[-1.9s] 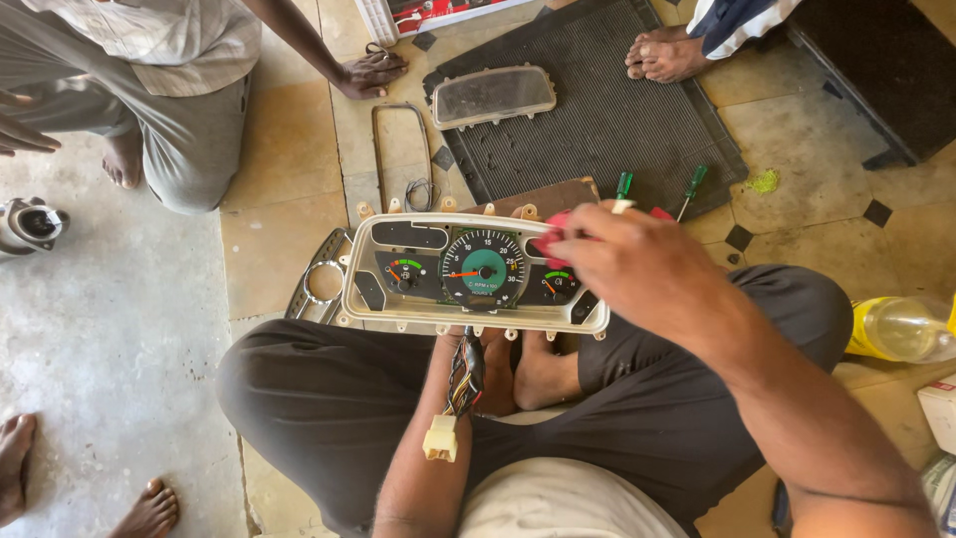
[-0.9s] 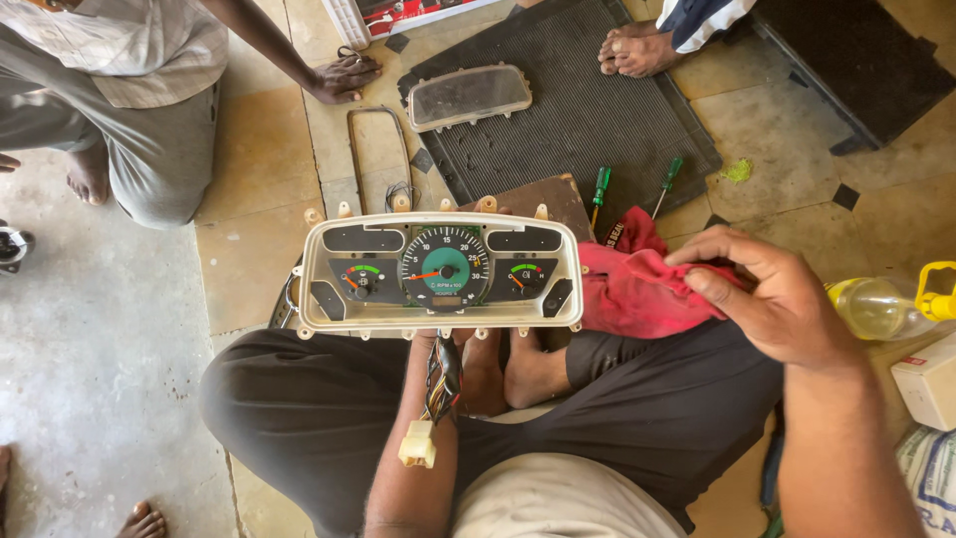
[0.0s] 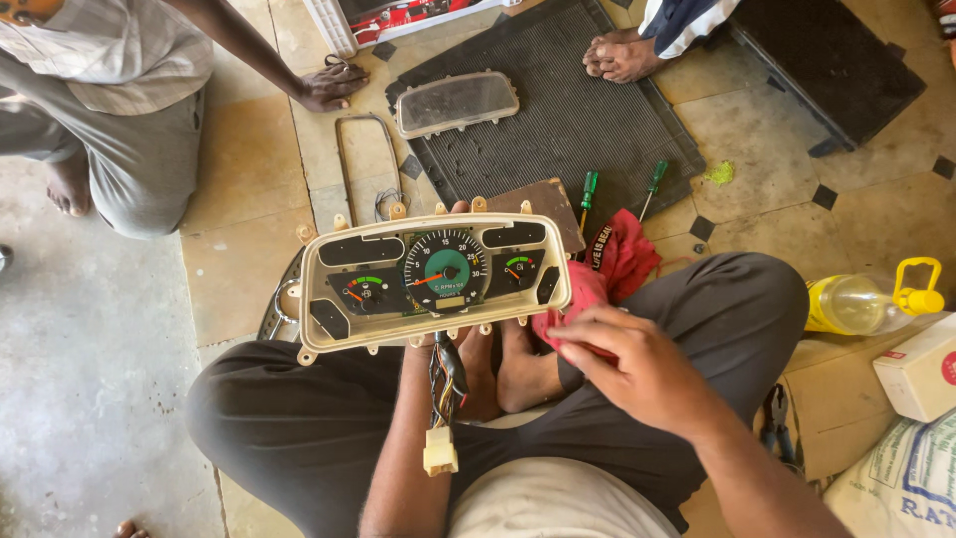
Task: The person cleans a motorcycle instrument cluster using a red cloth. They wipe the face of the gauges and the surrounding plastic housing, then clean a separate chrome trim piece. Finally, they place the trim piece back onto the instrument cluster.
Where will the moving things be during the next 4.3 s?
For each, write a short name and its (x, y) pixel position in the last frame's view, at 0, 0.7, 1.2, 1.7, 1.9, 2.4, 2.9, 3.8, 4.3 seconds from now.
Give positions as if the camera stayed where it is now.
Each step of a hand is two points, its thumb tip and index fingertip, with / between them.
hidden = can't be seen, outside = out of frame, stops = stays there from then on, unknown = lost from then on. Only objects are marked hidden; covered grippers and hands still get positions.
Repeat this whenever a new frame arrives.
motorcycle instrument cluster: (438, 273) (428, 278) (438, 284) (435, 285) (428, 286) (435, 282) (481, 284) (493, 311) (495, 310)
red cloth: (600, 279) (613, 281) (613, 272) (611, 282) (601, 310) (608, 296) (613, 270) (577, 273) (623, 249)
left hand: (419, 259)/(445, 210) (418, 239)/(465, 209) (427, 251)/(460, 209) (435, 253)/(465, 212) (435, 255)/(464, 214) (443, 251)/(469, 211) (411, 275)/(435, 252) (429, 258)/(465, 235) (429, 260)/(463, 244)
right hand: (568, 343)/(557, 327) (571, 318)/(578, 270) (568, 335)/(563, 319) (561, 376)/(557, 364) (622, 373)/(611, 357) (635, 301)/(626, 285) (625, 232)/(619, 216) (589, 233)/(581, 208) (516, 240)/(517, 225)

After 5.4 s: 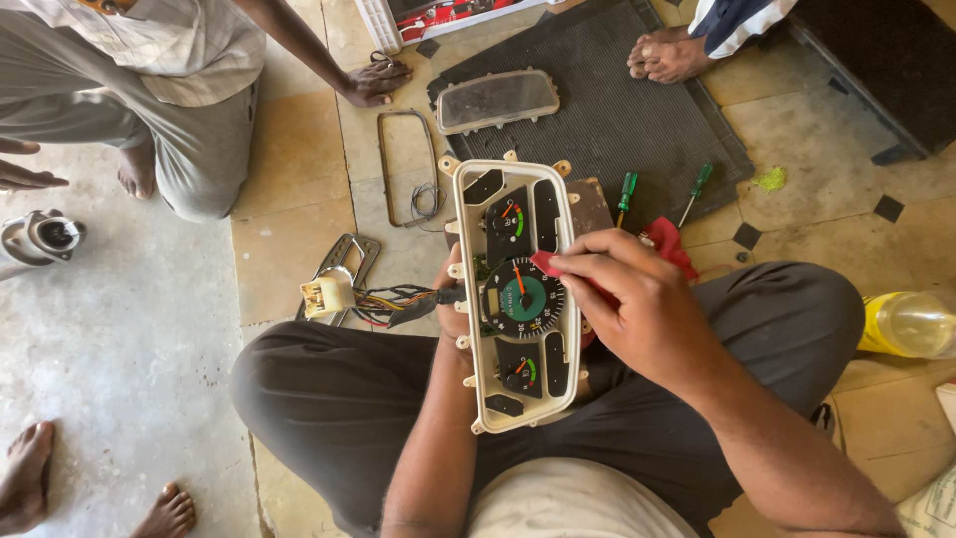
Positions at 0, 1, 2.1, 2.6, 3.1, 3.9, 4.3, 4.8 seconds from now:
red cloth: (663, 251) (639, 266) (630, 274) (636, 273) (627, 270) (643, 262) (630, 257) (640, 259)
left hand: (460, 247)/(492, 221) (455, 242)/(486, 226) (468, 249)/(505, 241) (459, 250)/(499, 240) (432, 246)/(467, 224) (443, 247)/(498, 220) (440, 244)/(472, 224) (445, 247)/(485, 228)
right hand: (563, 281)/(557, 262) (545, 346)/(542, 329) (539, 351)/(516, 330) (527, 348)/(512, 326) (581, 334)/(574, 314) (542, 289)/(529, 263) (571, 321)/(563, 307) (557, 319)/(547, 296)

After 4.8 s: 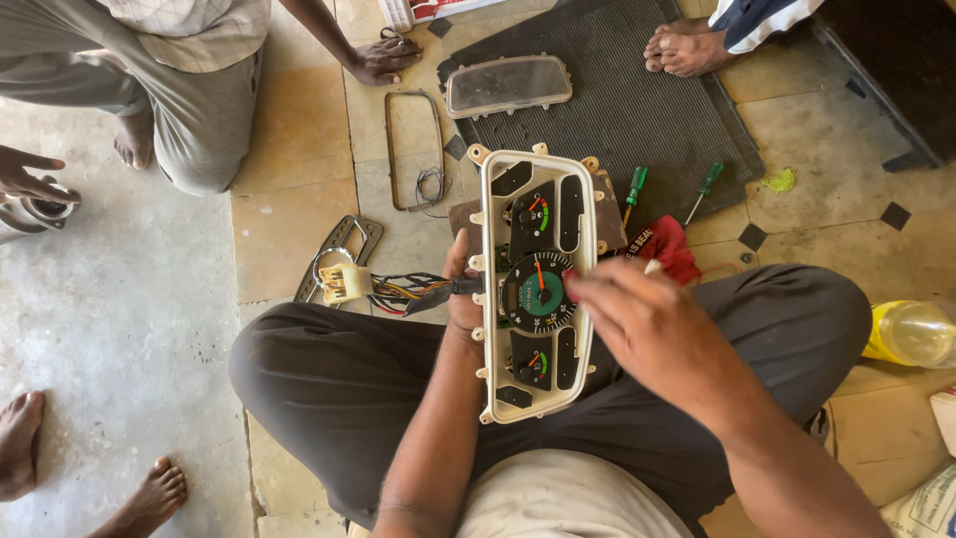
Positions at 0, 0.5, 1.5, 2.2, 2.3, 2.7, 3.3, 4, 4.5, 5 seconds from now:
motorcycle instrument cluster: (538, 287) (545, 291) (549, 295) (550, 294) (550, 292) (550, 293) (553, 298) stops
red cloth: (665, 253) (640, 283) (573, 185) (674, 249) (675, 249) (676, 246) (645, 261) (632, 294) (599, 202) (641, 279)
left hand: (461, 231)/(503, 214) (471, 234)/(523, 212) (479, 238)/(533, 225) (478, 239)/(537, 231) (474, 232)/(536, 229) (478, 235)/(539, 225) (484, 238)/(542, 226) (491, 239)/(550, 238) stops
right hand: (575, 310)/(566, 285) (601, 265)/(597, 244) (580, 217)/(572, 194) (553, 272)/(538, 246) (560, 271)/(540, 243) (563, 273)/(545, 247) (650, 207)/(646, 191) (580, 228)/(561, 220) (580, 231)/(561, 221) (605, 210)/(584, 197)

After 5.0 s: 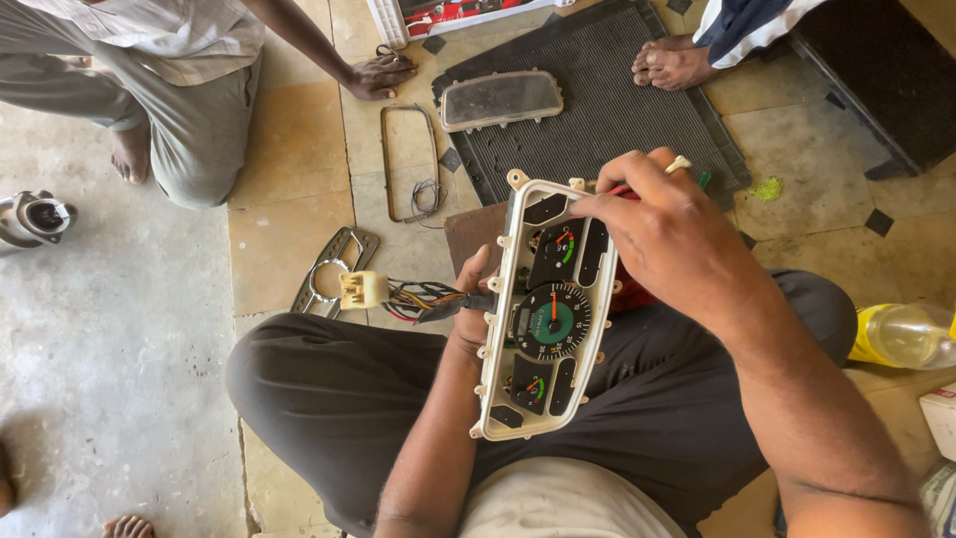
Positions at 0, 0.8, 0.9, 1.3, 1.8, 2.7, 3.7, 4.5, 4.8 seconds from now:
red cloth: (630, 288) (594, 209) (609, 208) (604, 218) (584, 234) (634, 237) (607, 268) (605, 278) (569, 245)
left hand: (481, 247)/(541, 245) (499, 252)/(542, 249) (501, 251)/(542, 248) (497, 249)/(545, 245) (501, 251)/(546, 253) (497, 252)/(538, 252) stops
right hand: (594, 221)/(574, 209) (569, 202)/(572, 187) (584, 193)/(587, 181) (570, 206)/(566, 189) (545, 238)/(546, 225) (595, 226)/(599, 217) (572, 258)/(572, 242) (568, 267)/(565, 247) (576, 256)/(569, 243)

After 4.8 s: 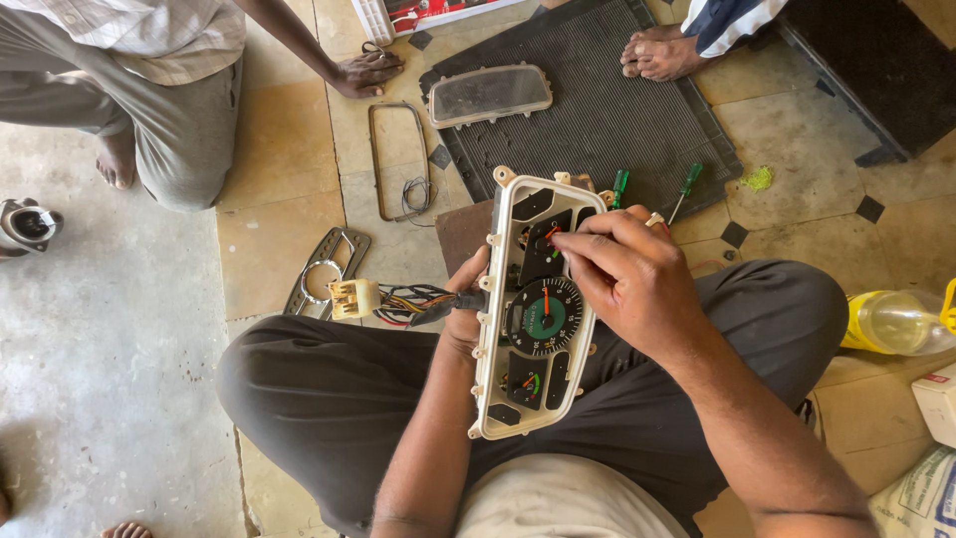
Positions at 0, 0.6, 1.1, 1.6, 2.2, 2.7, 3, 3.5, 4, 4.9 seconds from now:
motorcycle instrument cluster: (539, 308) (539, 309) (539, 314) (583, 410) (492, 284) (480, 254) (495, 258) (495, 262) (499, 262) (484, 257)
red cloth: (559, 241) (605, 276) (634, 276) (699, 267) (624, 281) (625, 263) (615, 269) (622, 269) (618, 270) (608, 273)
left hand: (484, 246)/(532, 240) (485, 251)/(530, 244) (482, 249)/(527, 241) (491, 284)/(539, 266) (449, 242)/(472, 212) (427, 234)/(446, 203) (437, 232)/(450, 201) (430, 232)/(453, 199) (438, 227)/(460, 209) (423, 231)/(439, 200)
right hand: (566, 252)/(558, 238) (564, 260)/(558, 250) (598, 269)/(597, 258) (784, 228)/(794, 217) (618, 306)/(617, 295) (508, 284)/(508, 271) (490, 304)/(476, 286) (507, 303)/(501, 289) (506, 299)/(491, 279) (515, 352)/(508, 334)

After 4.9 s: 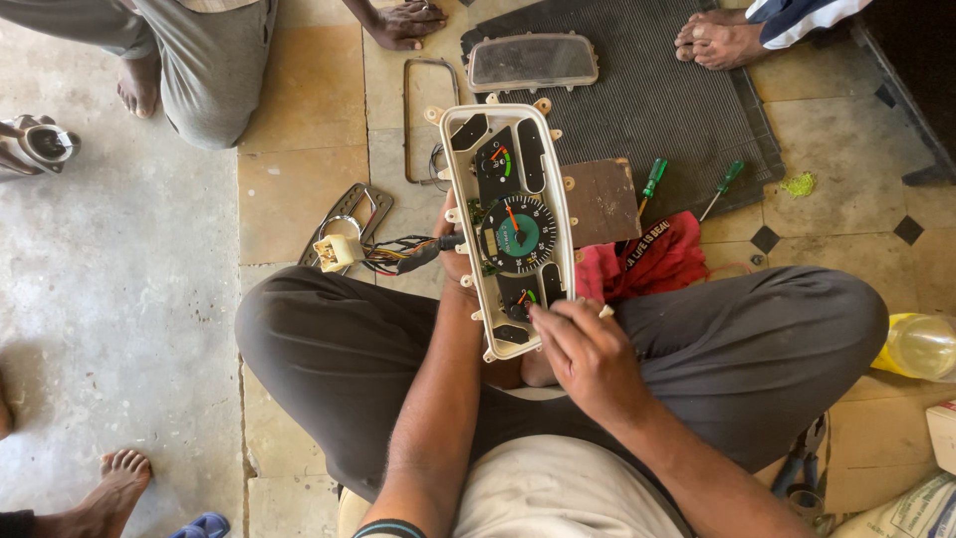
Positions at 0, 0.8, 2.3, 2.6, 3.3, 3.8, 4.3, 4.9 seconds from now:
motorcycle instrument cluster: (511, 232) (513, 228) (519, 236) (514, 232) (534, 239) (538, 242) stops
red cloth: (645, 262) (649, 262) (651, 261) (666, 253) (666, 252) (657, 259) stops
left hand: (452, 198)/(472, 167) (453, 194)/(479, 181) (458, 196)/(486, 178) (453, 195)/(482, 174) (472, 197)/(507, 182) (476, 197)/(508, 194) (479, 200)/(515, 188) (482, 203)/(518, 195)
right hand: (537, 331)/(533, 312) (538, 341)/(527, 316) (535, 307)/(509, 288) (574, 289)/(560, 271) (571, 294)/(563, 277) (538, 318)/(523, 303) (542, 315)/(527, 304) (555, 316)/(538, 304)

